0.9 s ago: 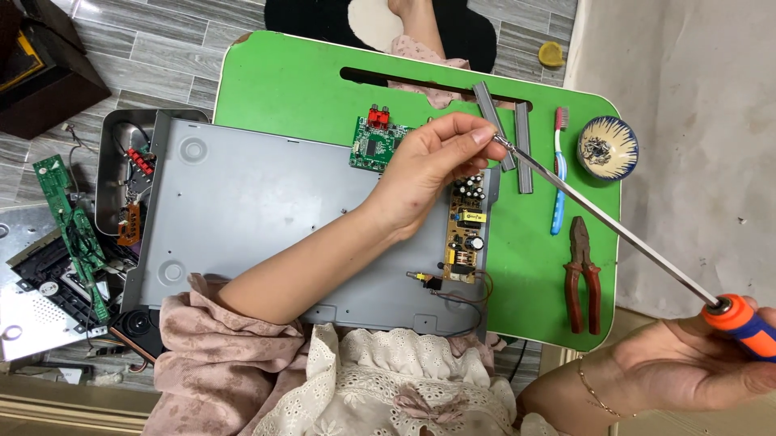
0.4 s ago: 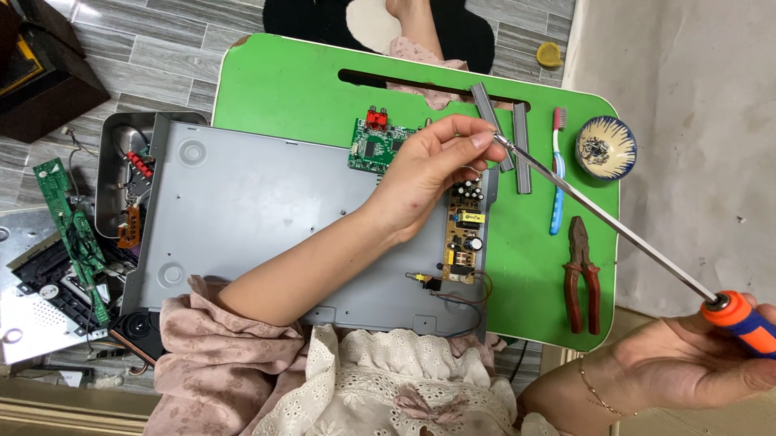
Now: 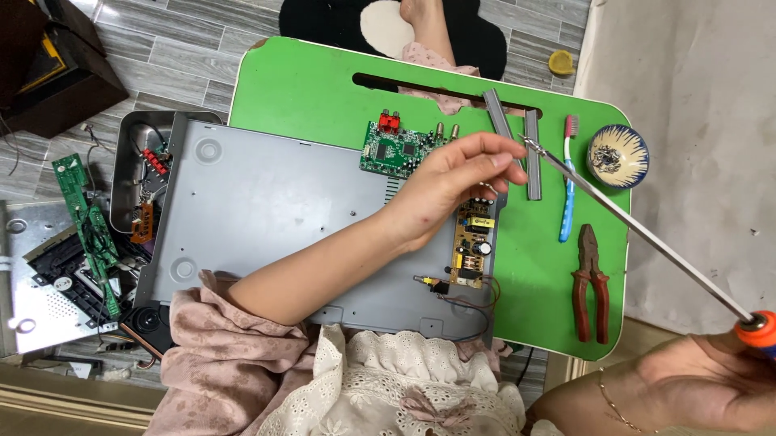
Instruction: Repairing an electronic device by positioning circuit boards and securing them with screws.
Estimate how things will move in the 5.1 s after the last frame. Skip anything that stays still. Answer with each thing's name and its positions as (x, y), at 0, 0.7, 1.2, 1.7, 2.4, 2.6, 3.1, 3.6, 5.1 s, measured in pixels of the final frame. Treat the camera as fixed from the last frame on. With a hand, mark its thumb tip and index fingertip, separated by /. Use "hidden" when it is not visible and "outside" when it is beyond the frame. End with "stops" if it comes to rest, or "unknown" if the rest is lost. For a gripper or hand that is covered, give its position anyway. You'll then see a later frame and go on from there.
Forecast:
long screwdriver with blue and orange handle: (697, 281) (719, 349) (732, 370) (720, 365) (724, 364) (716, 364) (713, 356) (703, 347) (656, 294)
small metal screw: (529, 143) (508, 221) (519, 257) (522, 275) (524, 280) (523, 283) (529, 282) (540, 281) hidden
left hand: (502, 162)/(521, 157) (482, 300)/(511, 270) (474, 299)/(482, 291) (485, 310)/(487, 294) (476, 298)/(478, 297) (469, 296)/(480, 292) (473, 297)/(480, 291) (477, 295)/(480, 291) (608, 298)/(666, 276)
right hand: outside outside outside outside outside outside outside (750, 387)/outside outside

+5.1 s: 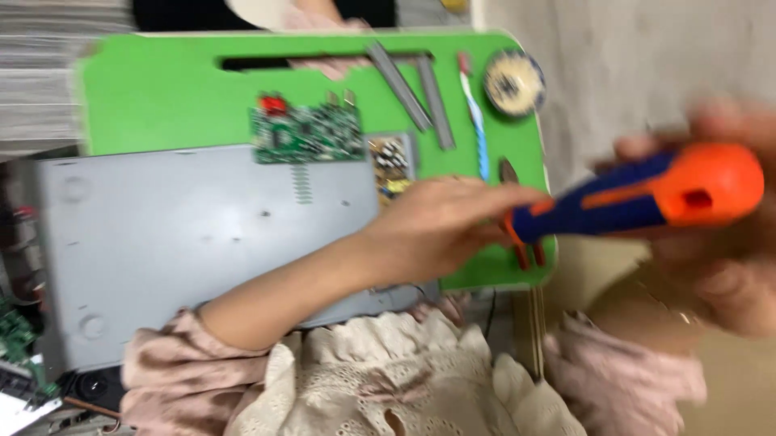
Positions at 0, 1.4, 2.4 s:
long screwdriver with blue and orange handle: (540, 220) (524, 227) (536, 245)
left hand: (508, 234)/(542, 201) (517, 253)/(526, 203) (515, 245)/(545, 218)
right hand: (703, 264)/(725, 115) (531, 258)/(663, 152) (552, 306)/(635, 208)

